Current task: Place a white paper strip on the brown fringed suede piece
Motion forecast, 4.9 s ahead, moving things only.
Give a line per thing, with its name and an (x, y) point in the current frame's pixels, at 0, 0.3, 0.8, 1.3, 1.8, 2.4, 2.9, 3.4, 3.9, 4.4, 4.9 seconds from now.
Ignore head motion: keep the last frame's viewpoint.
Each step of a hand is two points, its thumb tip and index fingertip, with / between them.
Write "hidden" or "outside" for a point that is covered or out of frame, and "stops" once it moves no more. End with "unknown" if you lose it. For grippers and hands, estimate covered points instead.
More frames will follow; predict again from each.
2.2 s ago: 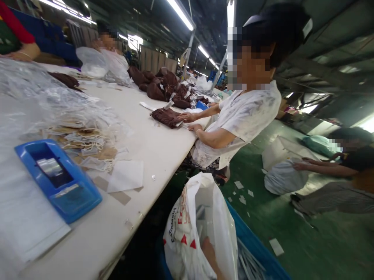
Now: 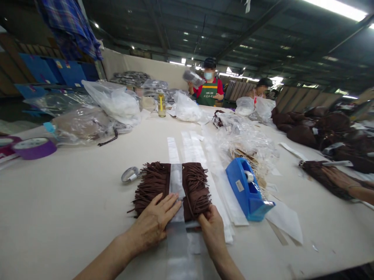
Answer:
left hand: (159, 226)/(180, 204) (161, 220)/(181, 205) (166, 219)/(181, 206) (165, 219)/(184, 206) (159, 228)/(183, 209) (174, 223)/(181, 217) (175, 224)/(181, 217) (175, 224)/(181, 217) (175, 224)/(181, 216) (175, 224)/(181, 216) (170, 230)/(182, 215)
right hand: (199, 213)/(200, 210) (196, 230)/(187, 217) (185, 237)/(176, 232) (185, 243)/(179, 241) (182, 245)/(178, 246) (190, 250)/(181, 243) (187, 269)/outside (187, 265)/(184, 279) (188, 269)/(184, 279) (190, 261)/(184, 269) (188, 234)/(184, 240)

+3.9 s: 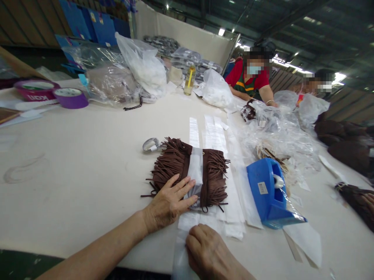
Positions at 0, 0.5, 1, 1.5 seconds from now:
right hand: (194, 246)/(190, 254) (198, 241)/(191, 245) (202, 218)/(197, 222) (204, 209)/(201, 215)

